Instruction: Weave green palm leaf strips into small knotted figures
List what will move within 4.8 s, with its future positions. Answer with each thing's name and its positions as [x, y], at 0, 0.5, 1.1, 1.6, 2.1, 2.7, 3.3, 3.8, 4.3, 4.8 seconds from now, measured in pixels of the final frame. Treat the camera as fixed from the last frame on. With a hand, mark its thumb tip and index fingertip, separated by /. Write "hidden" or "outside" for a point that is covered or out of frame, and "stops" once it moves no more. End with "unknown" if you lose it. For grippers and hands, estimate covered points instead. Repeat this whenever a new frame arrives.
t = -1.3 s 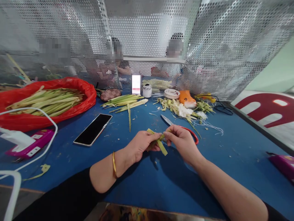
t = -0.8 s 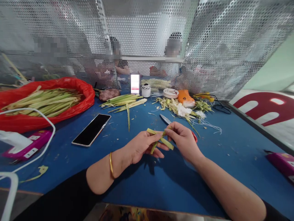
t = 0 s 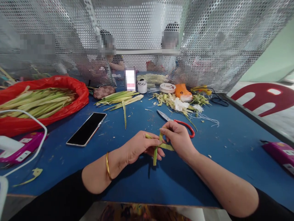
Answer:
knotted green leaf figure: [159, 144] [159, 139] [152, 125] [150, 125] [151, 125] [154, 129] [153, 130] [155, 138] [154, 142] [150, 139]
left hand: [166, 142]/[166, 146] [164, 134]/[165, 139] [157, 127]/[157, 122] [156, 127]/[155, 122] [155, 126]/[155, 124] [158, 131]/[158, 132] [154, 124]/[155, 132] [162, 138]/[162, 141] [162, 137]/[156, 145] [153, 138]/[145, 146]
right hand: [159, 128]/[163, 133] [165, 122]/[163, 124] [154, 133]/[158, 144] [152, 137]/[152, 146] [155, 134]/[158, 144] [155, 135]/[159, 143] [156, 126]/[159, 136] [159, 128]/[162, 133] [154, 128]/[155, 134] [148, 124]/[149, 131]

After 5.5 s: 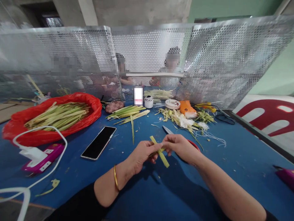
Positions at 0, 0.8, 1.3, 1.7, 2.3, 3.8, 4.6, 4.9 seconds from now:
knotted green leaf figure: [159, 151] [155, 138] [156, 139] [150, 132] [155, 141] [157, 148] [158, 144] [158, 145]
left hand: [165, 144]/[161, 153] [156, 135]/[159, 137] [158, 140]/[158, 137] [150, 134]/[151, 132] [155, 135]/[159, 139] [164, 143]/[162, 147] [159, 143]/[157, 141] [157, 144]/[159, 144]
right hand: [160, 144]/[164, 147] [168, 136]/[167, 139] [156, 151]/[157, 161] [161, 142]/[164, 152] [162, 143]/[160, 149] [164, 146]/[160, 148] [163, 145]/[162, 141] [163, 147]/[157, 144]

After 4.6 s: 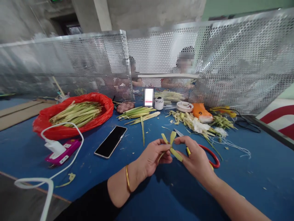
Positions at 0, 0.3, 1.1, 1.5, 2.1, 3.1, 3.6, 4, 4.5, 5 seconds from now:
knotted green leaf figure: [170, 147] [171, 148] [170, 149] [169, 145] [175, 164] stops
bundle of white string: [221, 132] [221, 132] [221, 132] [221, 132] [221, 132] [222, 131] [288, 125] [262, 154] stops
crumpled white tissue: [201, 126] [201, 126] [201, 126] [201, 126] [212, 107] [196, 115] stops
left hand: [172, 146]/[170, 144] [171, 148]/[172, 147] [178, 158]/[176, 156] [174, 147]/[171, 146] [175, 170]/[171, 143] [173, 168]/[173, 154] [172, 167]/[172, 154] [171, 167]/[171, 154] [170, 164]/[170, 153] [171, 164]/[171, 154]
right hand: [176, 149]/[175, 144] [177, 151]/[170, 148] [173, 149]/[175, 154] [186, 134]/[184, 133] [205, 114]/[208, 112] [218, 130]/[216, 131] [291, 116]/[290, 116] [261, 138]/[265, 139] [240, 119]/[240, 121] unknown

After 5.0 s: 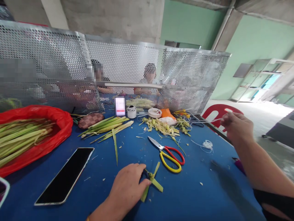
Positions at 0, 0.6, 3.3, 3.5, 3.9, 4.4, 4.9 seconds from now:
left hand: [148, 180]/[147, 167] [171, 138]/[171, 132] [185, 126]/[189, 123] unknown

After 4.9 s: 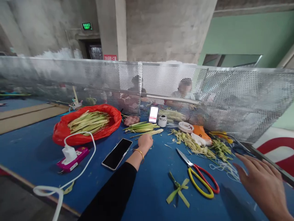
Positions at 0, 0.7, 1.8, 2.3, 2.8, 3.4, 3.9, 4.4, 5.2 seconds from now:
wide pale leaf: [153, 133] [153, 133] [178, 147] [171, 149] [170, 148] [177, 154] [180, 156] [180, 152] [174, 139]
left hand: [155, 140]/[153, 142] [149, 135]/[149, 134] [181, 150]/[181, 157] [180, 153]/[179, 157] [180, 153]/[178, 157] [183, 160]/[184, 160] [179, 150]/[176, 151] [162, 141]/[161, 141] [170, 139]/[171, 143]
right hand: [237, 163]/[231, 154] [207, 142]/[208, 139] [195, 157]/[190, 152] [185, 161]/[181, 159] [183, 163]/[178, 162] [190, 156]/[188, 164] [194, 154]/[194, 163] [198, 152]/[196, 160] [203, 178]/[195, 164]

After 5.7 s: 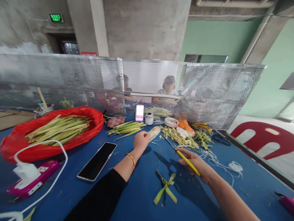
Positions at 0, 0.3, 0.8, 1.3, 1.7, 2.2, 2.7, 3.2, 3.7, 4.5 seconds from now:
red and yellow scissors: [182, 156] [179, 159] [179, 159] [180, 158] [179, 158] [179, 158] [179, 163] [182, 158] [187, 168] hidden
wide pale leaf: [153, 133] [154, 134] [155, 133] [163, 141] [162, 142] [161, 147] [153, 140] [153, 146] [171, 162] [173, 162]
left hand: [149, 135]/[150, 137] [150, 135]/[151, 138] [152, 135]/[153, 137] [162, 141]/[163, 145] [162, 140]/[162, 145] [166, 143]/[164, 149] [156, 137]/[156, 137] [158, 132]/[155, 135] [175, 146]/[172, 148] [177, 145]/[174, 148]
right hand: [178, 160]/[174, 150] [174, 164]/[172, 150] [172, 165]/[171, 152] [171, 157]/[171, 155] [170, 158]/[170, 156] [170, 158]/[171, 160] [174, 164]/[175, 160] [186, 160]/[184, 157] [176, 152]/[175, 153] [179, 153]/[176, 150]

